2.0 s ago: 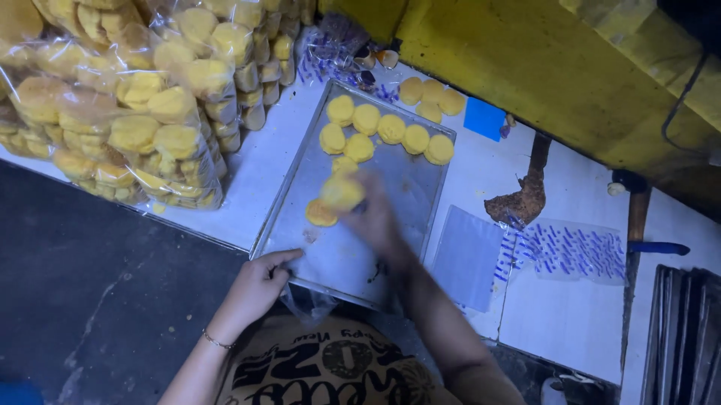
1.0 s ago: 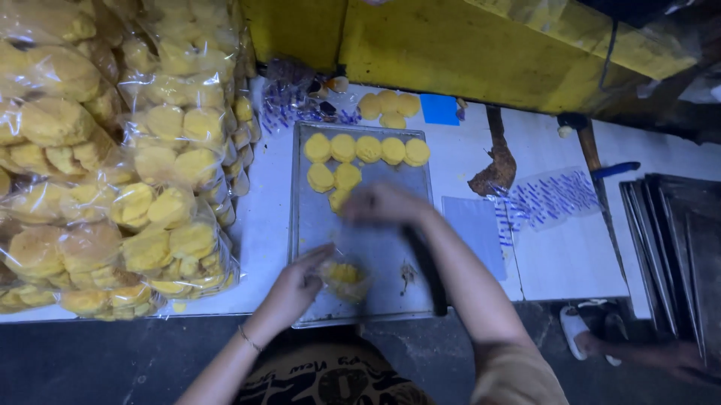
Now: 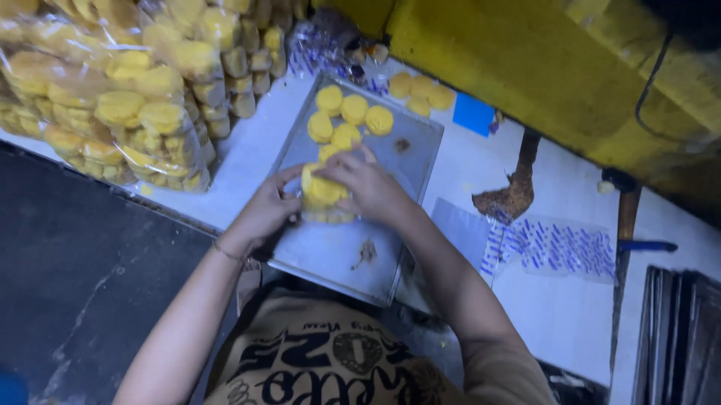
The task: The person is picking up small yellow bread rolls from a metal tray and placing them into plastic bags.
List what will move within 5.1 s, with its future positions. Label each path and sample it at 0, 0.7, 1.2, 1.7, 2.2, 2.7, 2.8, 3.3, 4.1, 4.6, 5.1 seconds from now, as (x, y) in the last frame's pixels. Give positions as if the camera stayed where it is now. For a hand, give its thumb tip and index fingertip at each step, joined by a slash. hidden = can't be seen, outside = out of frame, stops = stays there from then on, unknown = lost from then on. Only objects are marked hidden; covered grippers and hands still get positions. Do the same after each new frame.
clear plastic bag: (327, 197) (306, 110) hidden hidden hidden hidden hidden hidden hidden hidden hidden
clear plastic bag: hidden hidden hidden (434, 252) (435, 244) (297, 231) (265, 225) (277, 202) (282, 255) (285, 263) (269, 242)
stack of yellow bread rolls: (327, 206) (304, 122) hidden hidden hidden hidden hidden hidden hidden hidden hidden
pair of yellow bread rolls: (323, 183) (303, 92) hidden hidden hidden hidden hidden hidden hidden hidden hidden
stack of yellow bread rolls: hidden hidden hidden hidden hidden hidden hidden hidden (375, 116) (314, 129) (315, 172)
left hand: (302, 204)/(308, 169) (288, 67)/(309, 74) outside unknown
right hand: (327, 204)/(321, 173) (326, 119)/(322, 101) (354, 265)/(353, 258) (439, 248)/(438, 251) (448, 227)/(457, 231) (317, 241)/(325, 231) (296, 253)/(301, 257) (303, 207)/(309, 203) (367, 136)/(365, 118) (305, 138)/(328, 110) (299, 201)/(324, 163)

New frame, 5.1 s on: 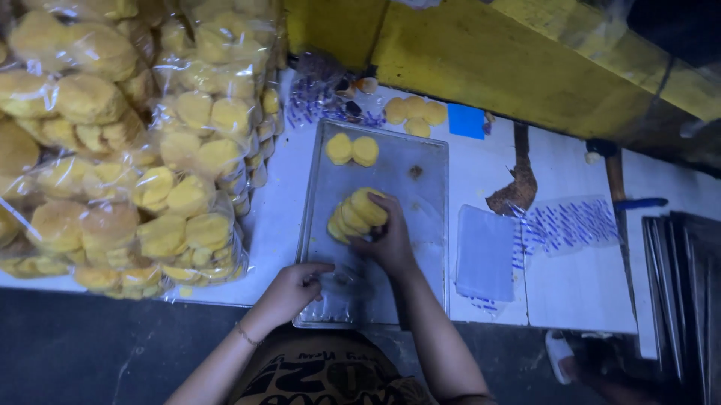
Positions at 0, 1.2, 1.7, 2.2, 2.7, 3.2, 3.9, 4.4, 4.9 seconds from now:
clear plastic bag: (335, 295) (359, 254) (312, 246) (278, 216) (255, 183) (78, 161) hidden hidden hidden
clear plastic bag: hidden hidden hidden hidden hidden hidden (456, 259) (473, 287) (309, 380)
stack of yellow bread rolls: (357, 214) (360, 259) (315, 249) (279, 226) (257, 203) (79, 187) hidden hidden hidden
pair of yellow bread rolls: (351, 150) (349, 150) (416, 162) (308, 170) (250, 162) (82, 146) hidden hidden hidden
left hand: (316, 283)/(336, 268) (339, 260)/(345, 218) (310, 240)/(324, 196) (275, 187)/(316, 150) (219, 126)/(272, 128) (23, 124)/(45, 117) (349, 263)/(360, 256) (474, 269)/(476, 270) (276, 377)/(294, 363)
right hand: (349, 246)/(364, 203) (343, 169)/(351, 118) (399, 179)/(448, 150) (298, 184)/(337, 154) (281, 186)/(276, 147) (238, 221)/(229, 189) (459, 250)/(459, 253) (477, 276)/(483, 273) (370, 339)/(357, 328)

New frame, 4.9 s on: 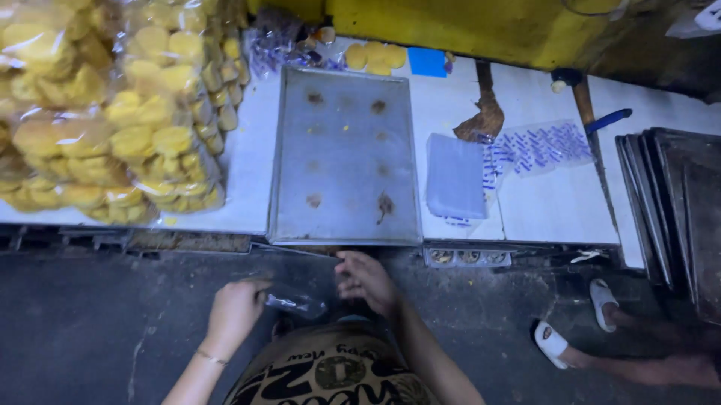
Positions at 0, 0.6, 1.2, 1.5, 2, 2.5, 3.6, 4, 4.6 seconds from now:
light metal baking tray: (345, 155) (400, 165) (711, 246) outside outside (711, 212) stops
stained metal baking tray: hidden (307, 168) (307, 168) (307, 168) (342, 160) stops
clear plastic bag: (293, 301) (372, 315) (440, 327) (397, 328) (306, 352) (275, 341) (363, 281) (349, 284) (306, 270)
stack of yellow bread rolls: hidden hidden (396, 228) (396, 228) (396, 228) (396, 228) (386, 222) (360, 216) (312, 220)
left hand: (260, 298)/(278, 287) (282, 319)/(299, 315) (412, 316)/(425, 315) (372, 327)/(383, 319) (272, 360)/(289, 346) (243, 331)/(263, 322) (334, 285)/(347, 276) (321, 287)/(335, 275) (278, 266)/(292, 253)
right hand: (348, 261)/(339, 258) (409, 223)/(422, 221) (688, 312)/(688, 310) outside (286, 223)/(270, 220) (353, 225)/(352, 205) (383, 233)/(384, 216) (355, 234)/(356, 206) (317, 240)/(307, 209)

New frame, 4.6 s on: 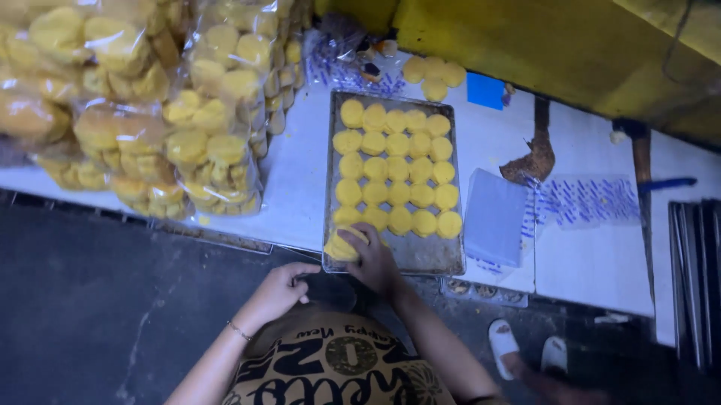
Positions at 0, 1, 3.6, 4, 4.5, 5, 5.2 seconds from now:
clear plastic bag: (329, 292) (311, 232) hidden hidden hidden hidden hidden
clear plastic bag: hidden hidden (478, 227) (461, 230) (360, 293) (295, 281) (285, 293)
stack of yellow bread rolls: (344, 243) (319, 232) hidden hidden hidden hidden hidden
left hand: (302, 284)/(317, 271) (323, 263)/(347, 239) (376, 17)/(351, 9) (446, 226)/(462, 222) (340, 278)/(339, 284) (269, 265)/(277, 265) (268, 267)/(275, 266)
right hand: (343, 262)/(340, 230) (325, 254)/(316, 236) (479, 225)/(478, 228) (455, 229)/(478, 208) (381, 276)/(390, 276) (351, 240)/(360, 228) (422, 238)/(431, 215)

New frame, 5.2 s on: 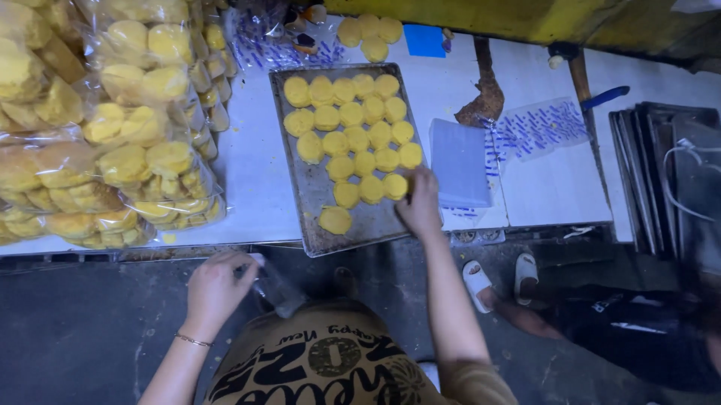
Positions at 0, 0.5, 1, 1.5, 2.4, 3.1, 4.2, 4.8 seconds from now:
clear plastic bag: (277, 288) (335, 287) (345, 281) (337, 269) (338, 226) (349, 242) hidden hidden
clear plastic bag: hidden hidden hidden hidden hidden hidden (446, 178) (413, 222)
stack of yellow bread rolls: (415, 180) (404, 184) (381, 182) (342, 205) (330, 220) hidden hidden hidden
pair of yellow bread rolls: (351, 165) (351, 165) (351, 165) (351, 165) (353, 164) (331, 221) hidden hidden
left hand: (252, 267)/(259, 264) (309, 277)/(315, 265) (314, 293)/(323, 269) (309, 270)/(316, 248) (314, 242)/(330, 201) (323, 223)/(326, 187) outside (394, 193)/(400, 190)
right hand: (398, 201)/(402, 177) (394, 193)/(402, 171) (369, 196)/(370, 161) (336, 239)/(334, 198) (330, 197)/(324, 163) (321, 225)/(310, 209) (445, 173)/(444, 176) (409, 188)/(407, 185)

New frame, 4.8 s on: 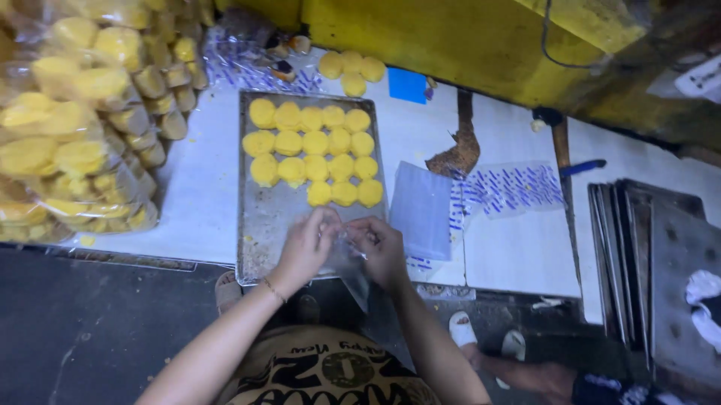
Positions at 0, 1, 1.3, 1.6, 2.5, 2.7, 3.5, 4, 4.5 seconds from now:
clear plastic bag: (349, 261) (235, 252) (248, 259) (287, 276) (293, 291) (281, 289) (252, 214) (268, 234) (252, 223)
stack of yellow bread rolls: (370, 192) (370, 192) (352, 183) (329, 193) (365, 157) (373, 143) (272, 219) (265, 234) (249, 224)
yellow bread roll: (319, 194) (297, 218) (296, 218) (296, 218) (296, 218) (296, 218) hidden hidden hidden
pair of yellow bread rolls: (261, 156) (261, 156) (261, 156) (261, 156) (261, 156) (261, 156) (261, 156) (263, 167) (259, 216)
left hand: (333, 227)/(340, 225) (201, 230)/(226, 229) (223, 240)/(247, 238) (254, 266)/(276, 262) (258, 291)/(282, 277) (245, 284)/(271, 269) (275, 249)/(294, 221) (247, 255)/(267, 212) (244, 224)/(247, 182)
right hand: (351, 224)/(351, 221) (303, 225)/(313, 212) (359, 188)/(356, 175) (328, 218)/(333, 202) (355, 175)/(364, 150) (368, 154)/(382, 136) (267, 255)/(267, 246) (252, 172)/(253, 142) (266, 226)/(243, 212)

